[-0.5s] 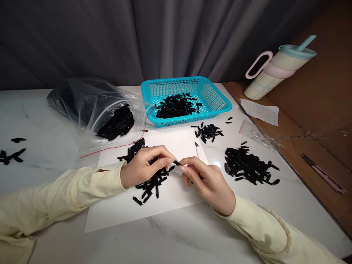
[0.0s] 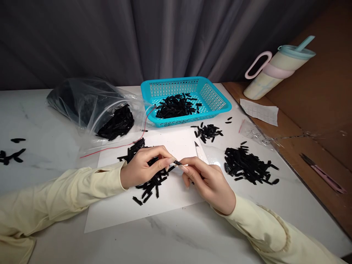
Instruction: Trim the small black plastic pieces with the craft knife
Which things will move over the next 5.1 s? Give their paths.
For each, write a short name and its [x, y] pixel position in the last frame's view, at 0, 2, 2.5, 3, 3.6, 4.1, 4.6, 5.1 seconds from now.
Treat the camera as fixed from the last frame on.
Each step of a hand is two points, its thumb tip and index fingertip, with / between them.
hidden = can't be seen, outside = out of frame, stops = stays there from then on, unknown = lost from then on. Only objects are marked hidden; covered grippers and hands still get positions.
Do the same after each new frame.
small black plastic piece: [178, 163] [180, 159] [172, 162] [176, 164] [181, 167] [177, 173] [175, 179] [172, 175]
small black plastic piece: hidden [188, 166] [177, 168] hidden hidden hidden hidden hidden
right hand: [184, 166]/[179, 169] [182, 156]/[177, 151] [174, 158]/[170, 154] [173, 166]/[171, 155] [181, 168]/[188, 144] [177, 175]/[183, 160] [177, 180]/[184, 171] [176, 177]/[176, 176]

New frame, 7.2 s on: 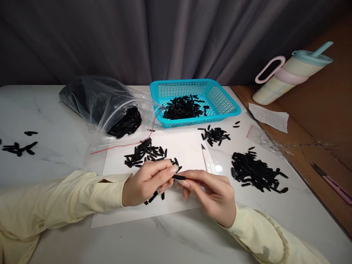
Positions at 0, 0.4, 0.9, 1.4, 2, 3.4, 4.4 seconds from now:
small black plastic piece: [179, 177] [179, 177] [180, 177] [181, 172] [182, 170] [182, 171] [179, 164]
left hand: [175, 168]/[164, 184] [174, 168]/[165, 186] [175, 170]/[169, 184] [176, 168]/[171, 179] [176, 167]/[175, 173] [180, 168]/[179, 175] [180, 166]/[186, 168]
right hand: [185, 179]/[178, 178] [185, 180]/[178, 179] [185, 180]/[179, 178] [186, 179]/[182, 180] [188, 174]/[184, 173] [190, 174]/[183, 171] [189, 171]/[179, 161]

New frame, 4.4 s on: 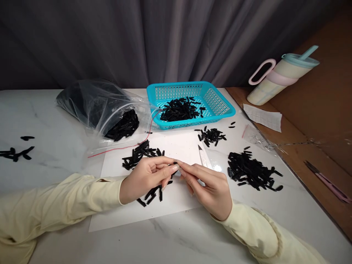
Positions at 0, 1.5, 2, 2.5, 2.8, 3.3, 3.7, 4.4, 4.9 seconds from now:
white craft knife: [206, 163] [206, 163] [222, 175] [229, 125] [210, 135] [291, 140] [286, 154] [285, 151] [282, 166]
small black plastic piece: [176, 165] [183, 171] [183, 171] [182, 172] [182, 166] [182, 168] [183, 173] [182, 176] [182, 176]
left hand: [177, 167]/[183, 169] [181, 176]/[187, 172] [182, 177]/[188, 177] [181, 178]/[186, 181] [181, 173]/[187, 176] [178, 173]/[190, 173] [179, 177]/[189, 174] [175, 178]/[179, 184] [177, 178]/[178, 183]
right hand: [186, 172]/[175, 162] [205, 159]/[197, 157] [220, 158]/[205, 151] [194, 140]/[206, 152] [190, 155]/[194, 156] [205, 166]/[210, 170] [204, 171]/[225, 179] [197, 171]/[227, 182] [198, 176]/[224, 192]

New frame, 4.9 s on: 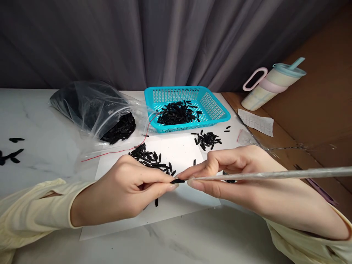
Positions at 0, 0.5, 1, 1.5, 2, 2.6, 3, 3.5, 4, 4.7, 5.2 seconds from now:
white craft knife: [272, 175] [271, 179] [235, 222] [204, 217] [222, 213] [249, 213] [297, 169] [289, 184] [285, 184] [285, 191] [278, 206]
small black plastic piece: [177, 181] [177, 181] [174, 175] [170, 165] [172, 163] [173, 164] [177, 174] [178, 179] [178, 180] [178, 178] [176, 176]
left hand: [173, 184]/[174, 188] [173, 184]/[174, 187] [171, 177]/[173, 186] [168, 166]/[163, 181] [171, 164]/[169, 177] [171, 168]/[172, 175] [170, 177]/[186, 176] [152, 172]/[174, 171] [148, 175]/[173, 172] [150, 174]/[173, 170] [155, 173]/[173, 170]
right hand: [193, 182]/[218, 200] [192, 181]/[214, 197] [192, 185]/[198, 203] [192, 178]/[180, 194] [189, 175]/[183, 186] [191, 170]/[191, 181] [197, 171]/[234, 191] [198, 182]/[227, 205] [197, 181]/[221, 202] [197, 181]/[222, 205] [198, 182]/[211, 203]

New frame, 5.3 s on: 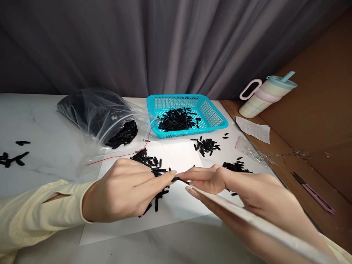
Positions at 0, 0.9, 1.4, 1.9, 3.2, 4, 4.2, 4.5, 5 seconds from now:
white craft knife: [256, 221] [211, 222] [269, 197] [276, 184] [275, 186] [251, 222] [202, 226] [205, 224] [236, 220]
small black plastic piece: [175, 179] [172, 170] [175, 172] [176, 177] [177, 179] [174, 180] [171, 176] [171, 172] [173, 171]
left hand: [160, 177]/[174, 175] [171, 169]/[168, 181] [173, 174]/[175, 180] [170, 181]/[182, 179] [168, 182]/[184, 181] [168, 181]/[181, 184] [169, 178]/[174, 185] [171, 173]/[172, 181] [171, 174]/[173, 181]
right hand: [200, 188]/[196, 200] [193, 187]/[181, 197] [191, 174]/[203, 190] [194, 180]/[210, 193] [192, 182]/[209, 197] [195, 189]/[197, 206] [202, 194]/[178, 197] [194, 190]/[178, 198] [191, 180]/[185, 184]

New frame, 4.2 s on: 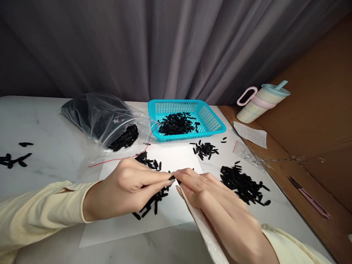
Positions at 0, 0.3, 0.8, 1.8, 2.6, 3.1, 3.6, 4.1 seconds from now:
white craft knife: [201, 224] [204, 222] [232, 218] [249, 209] [272, 173] [270, 170] [268, 167] [266, 164]
small black plastic piece: [172, 177] [172, 173] [174, 173] [177, 176] [176, 180] stops
left hand: [170, 179]/[175, 186] [172, 174]/[172, 182] [172, 175]/[174, 183] [169, 181]/[184, 173] [169, 183]/[180, 185] [169, 185]/[176, 193] stops
right hand: [201, 194]/[179, 197] [193, 191]/[179, 198] [191, 181]/[185, 185] [198, 173]/[206, 191] [192, 182]/[207, 192] [191, 184]/[216, 194] [192, 187]/[217, 196] [192, 180]/[214, 192]

